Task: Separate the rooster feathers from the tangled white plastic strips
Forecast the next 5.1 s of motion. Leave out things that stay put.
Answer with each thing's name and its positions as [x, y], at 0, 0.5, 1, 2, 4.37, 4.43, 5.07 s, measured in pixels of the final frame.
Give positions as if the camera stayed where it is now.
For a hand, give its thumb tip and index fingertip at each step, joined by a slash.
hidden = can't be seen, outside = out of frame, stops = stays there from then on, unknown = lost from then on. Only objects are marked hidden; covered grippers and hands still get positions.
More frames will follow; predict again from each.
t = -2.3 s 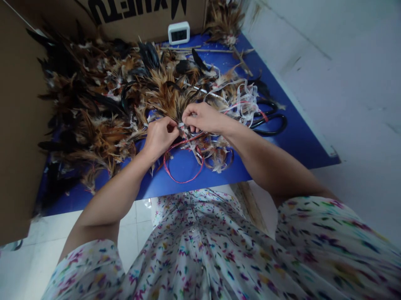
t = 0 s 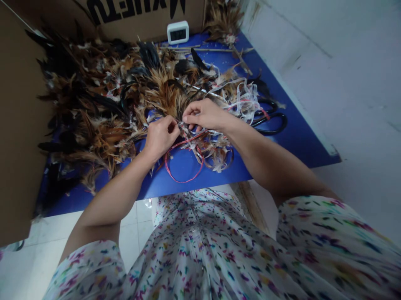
large brown and black feather bundle on a stick: [167, 92] [167, 92] [166, 92] [168, 92] outside outside outside
small brown feather bundle on a stick: [224, 22] [224, 22] [224, 22] [224, 22] hidden outside outside
left hand: [175, 126]/[176, 129] [176, 127]/[177, 128] [175, 128]/[177, 128] [172, 129]/[173, 131] [138, 44]/[136, 64] [143, 39]/[138, 62] [191, 48]/[182, 53]
right hand: [178, 123]/[184, 120] [182, 124]/[183, 122] [184, 119]/[184, 119] [187, 121]/[190, 115] unknown

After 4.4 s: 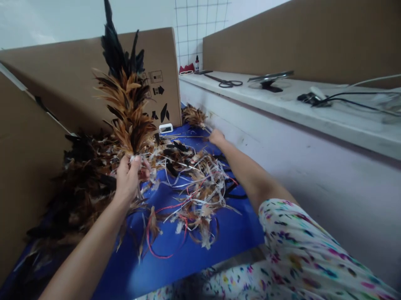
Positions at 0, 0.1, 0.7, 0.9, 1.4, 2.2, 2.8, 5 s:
large brown and black feather bundle on a stick: [127, 104] [129, 102] [152, 103] [150, 111] [144, 117] [148, 125] [151, 119] [131, 130]
small brown feather bundle on a stick: hidden [197, 113] [182, 112] [177, 113] [169, 121] [166, 126] [170, 123] [194, 127]
left hand: [141, 155]/[139, 161] [145, 153]/[140, 160] [173, 152]/[168, 153] [172, 155]/[166, 156] [166, 160]/[162, 163] [168, 163]/[168, 165] [170, 161]/[169, 162] [144, 159]/[146, 163]

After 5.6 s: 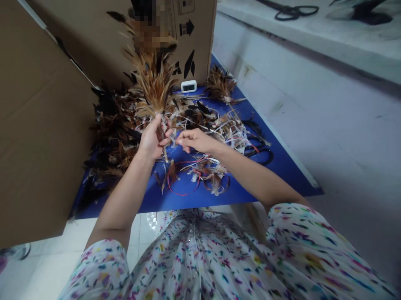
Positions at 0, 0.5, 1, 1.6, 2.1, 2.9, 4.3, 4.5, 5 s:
large brown and black feather bundle on a stick: [153, 73] [157, 75] [170, 90] [160, 90] [164, 94] [148, 99] [197, 107] [195, 105] [183, 103]
large black-handled scissors: [257, 152] [257, 152] [257, 152] [257, 152] [257, 152] [257, 152] [272, 163] [302, 177] [276, 160]
tangle of white and red plastic strips: [224, 142] [224, 142] [220, 155] [222, 147] [221, 146] [220, 138] [227, 131] stops
left hand: [159, 108]/[167, 118] [160, 116]/[171, 125] [168, 127]/[169, 142] [162, 133]/[165, 139] [168, 137]/[169, 142] [158, 137]/[162, 142] [207, 136]/[207, 143] [205, 132]/[205, 140] [185, 132]/[194, 136]
right hand: [177, 142]/[177, 144] [167, 148]/[172, 148] [207, 128]/[209, 137] [255, 143]/[248, 143] [256, 151]/[250, 153] [199, 151]/[191, 154] [286, 178]/[269, 162] [311, 190]/[302, 175] [266, 180]/[247, 156]

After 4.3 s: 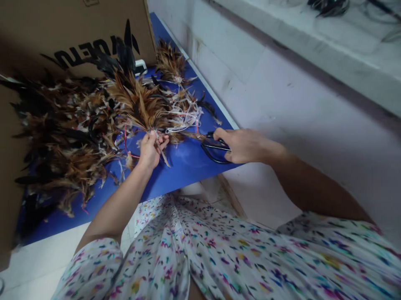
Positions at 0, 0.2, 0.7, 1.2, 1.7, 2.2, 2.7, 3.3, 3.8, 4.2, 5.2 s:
large brown and black feather bundle on a stick: [135, 96] [133, 94] [115, 93] [69, 75] [70, 83] [85, 87] [91, 88] [96, 90] [110, 93] [113, 91] [63, 87]
large black-handled scissors: [210, 142] [231, 151] [200, 142] [159, 146] [145, 147] [150, 145] [153, 145] [155, 145] [158, 146] [160, 147] [179, 150]
left hand: [155, 125]/[158, 133] [153, 122]/[156, 130] [130, 125]/[141, 128] [97, 124]/[108, 126] [100, 129]/[105, 137] [108, 132]/[111, 138] [110, 133]/[113, 138] [114, 133]/[117, 138] [121, 134]/[122, 140] [124, 135]/[125, 141] [97, 132]/[106, 130]
right hand: [228, 153]/[215, 141] [244, 160]/[237, 148] [206, 159]/[191, 140] [162, 159]/[160, 140] [155, 163]/[152, 141] [157, 161]/[155, 140] [159, 161]/[157, 141] [159, 160]/[158, 140] [157, 158]/[158, 141] [157, 158]/[158, 143] [177, 157]/[173, 144]

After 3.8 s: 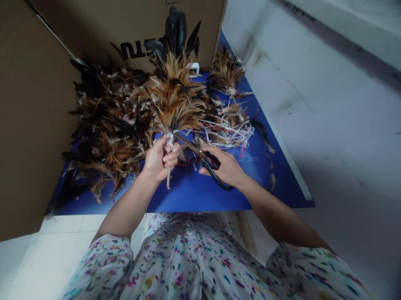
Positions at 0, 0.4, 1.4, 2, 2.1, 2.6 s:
large brown and black feather bundle on a stick: [174, 93] [178, 92] [136, 78] [146, 71] [148, 69] [203, 72]
large black-handled scissors: [207, 161] [208, 162] [220, 165] [219, 165] [211, 165] [220, 166]
left hand: [167, 136]/[171, 144] [170, 138]/[174, 146] [148, 129]/[157, 129] [174, 144]/[166, 139] [181, 148]/[172, 141] [202, 160]/[188, 146]
right hand: [198, 171]/[200, 152] [198, 171]/[200, 153] [215, 172]/[212, 157] [220, 168]/[215, 162] [210, 170]/[206, 166] [193, 185]/[195, 184]

